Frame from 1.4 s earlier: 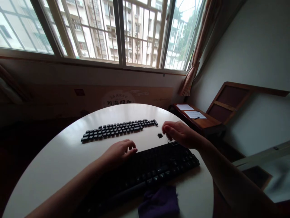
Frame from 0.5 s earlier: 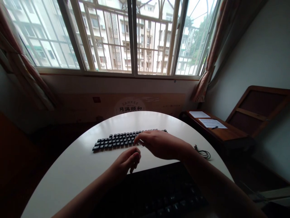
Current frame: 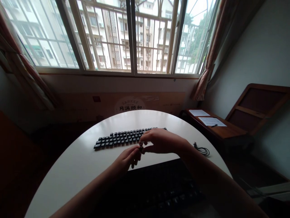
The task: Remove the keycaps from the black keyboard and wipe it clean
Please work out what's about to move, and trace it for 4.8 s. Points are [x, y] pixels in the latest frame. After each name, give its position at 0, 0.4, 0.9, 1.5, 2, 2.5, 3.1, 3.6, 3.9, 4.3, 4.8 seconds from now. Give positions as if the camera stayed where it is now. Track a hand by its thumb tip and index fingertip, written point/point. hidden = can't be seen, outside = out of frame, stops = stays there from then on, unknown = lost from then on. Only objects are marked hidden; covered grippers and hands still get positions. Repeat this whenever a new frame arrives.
wire keycap puller: hidden hidden hidden hidden hidden hidden [226, 163] [220, 166] [218, 165] [217, 162] [217, 165]
small black keycap: [141, 149] [158, 141] [157, 141] [155, 138] [155, 138] hidden hidden hidden hidden hidden hidden
left hand: [141, 149]/[143, 156] [144, 165]/[144, 167] [143, 166]/[144, 168] [143, 166]/[144, 168] [143, 166]/[144, 169] [143, 167]/[144, 169] [144, 165]/[144, 166] [146, 167]/[145, 166] stops
right hand: [145, 149]/[145, 148] [160, 142]/[159, 141] [159, 143]/[156, 140] [157, 139]/[155, 137] [156, 138]/[154, 136] [158, 126]/[156, 126] [220, 153]/[220, 164] [217, 151]/[216, 163] [211, 149]/[213, 161] [209, 146]/[213, 159] [210, 153]/[215, 167]

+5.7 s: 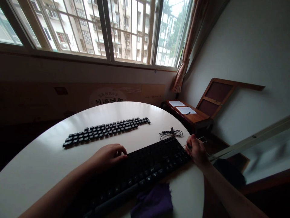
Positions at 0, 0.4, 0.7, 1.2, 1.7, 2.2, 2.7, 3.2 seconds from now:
wire keycap puller: [193, 144] [192, 144] [184, 128] hidden hidden hidden hidden hidden
small black keycap: hidden hidden [171, 131] [153, 134] [135, 136] [115, 139] [133, 126] [140, 128]
left hand: [127, 156]/[126, 157] [127, 156]/[126, 157] [127, 157]/[126, 157] [118, 144]/[118, 144] [115, 140]/[117, 146] [118, 140]/[116, 147] [123, 145]/[119, 152] [125, 153]/[120, 160]
right hand: [192, 135]/[192, 146] [196, 134]/[194, 146] [188, 117]/[184, 129] [112, 147]/[112, 150] [110, 138]/[114, 145] [118, 138]/[114, 143] [134, 127]/[132, 127] [141, 130]/[139, 130]

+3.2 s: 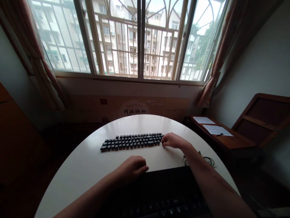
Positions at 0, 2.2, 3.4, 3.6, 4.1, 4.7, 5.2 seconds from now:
wire keycap puller: hidden [233, 169] [117, 194] [111, 204] [112, 210] [145, 178] [167, 186]
wide black keycap: hidden hidden outside outside outside [128, 191] [155, 180]
left hand: [149, 168]/[144, 173] [144, 169]/[135, 170] [144, 168]/[135, 170] [144, 168]/[135, 170] [144, 168]/[136, 170] [144, 159]/[141, 168] [153, 186]/[156, 180]
right hand: [164, 146]/[162, 145] [220, 177]/[200, 181] [101, 212]/[105, 214] outside outside [133, 189]/[138, 188] [157, 196]/[162, 193]

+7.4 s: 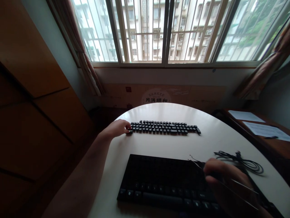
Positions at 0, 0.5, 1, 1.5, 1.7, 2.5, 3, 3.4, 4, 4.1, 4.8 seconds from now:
wire keycap puller: [216, 174] [215, 173] [215, 172] [216, 172] [210, 170] [153, 169] [149, 181] [146, 183] [156, 167] [160, 163] [185, 159]
small black keycap: hidden hidden hidden hidden hidden hidden hidden hidden [142, 186] [145, 183] [174, 157]
left hand: [128, 131]/[130, 130] [127, 131]/[129, 130] [128, 133]/[130, 131] [129, 131]/[130, 130] [140, 130]/[137, 131] [167, 154]/[157, 156] [167, 153]/[157, 155] [167, 153]/[157, 154] [167, 151]/[156, 153] [165, 150]/[156, 152] [171, 160]/[172, 159]
right hand: [206, 177]/[207, 178] [206, 174]/[206, 176] [205, 171]/[205, 171] [205, 171]/[205, 172] [199, 172]/[200, 173] [145, 170]/[147, 177] [138, 188]/[142, 189] [135, 193]/[140, 192] [151, 165]/[152, 172] [154, 164]/[155, 169] [178, 162]/[179, 164]

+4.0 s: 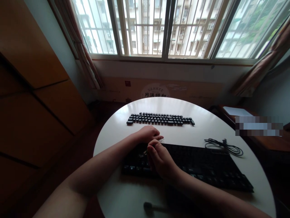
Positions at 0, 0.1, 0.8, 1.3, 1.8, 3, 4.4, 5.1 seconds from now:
wire keycap puller: [153, 147] [157, 143] [178, 141] [179, 141] [179, 143] [178, 145] [162, 151] [158, 152]
small black keycap: [142, 156] [145, 152] [168, 139] [163, 134] [139, 115] [135, 123] stops
left hand: [163, 138]/[153, 140] [162, 137]/[153, 139] [166, 143]/[167, 142] [162, 138]/[166, 137] [138, 115]/[142, 115] [134, 124]/[136, 122] [167, 142]/[160, 142] [167, 141]/[160, 143]
right hand: [149, 145]/[149, 151] [152, 144]/[153, 148] [172, 143]/[172, 146] [172, 141]/[174, 144] [173, 142]/[175, 145] [171, 146]/[174, 148] [152, 156]/[154, 159] [148, 157]/[151, 160]

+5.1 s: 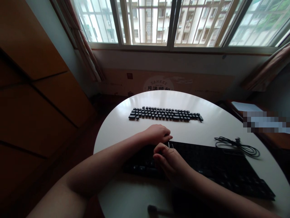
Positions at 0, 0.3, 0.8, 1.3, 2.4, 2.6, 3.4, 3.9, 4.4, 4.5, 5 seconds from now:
wire keycap puller: [164, 151] [162, 154] [158, 162] [172, 155] [195, 135] [192, 137] [190, 138] stops
small black keycap: hidden hidden hidden [153, 164] [166, 127] [153, 119] [140, 118] stops
left hand: [172, 138]/[164, 139] [172, 138]/[165, 140] [172, 138]/[165, 140] [172, 138]/[164, 139] [166, 131]/[171, 128] [153, 121]/[156, 121] [140, 120]/[142, 119] [139, 119]/[142, 117] stops
right hand: [153, 156]/[156, 160] [152, 159]/[155, 162] [147, 168]/[151, 169] [163, 154]/[163, 159] [186, 136]/[187, 140] [184, 136]/[185, 141] [181, 138]/[184, 143] [182, 139]/[184, 144] stops

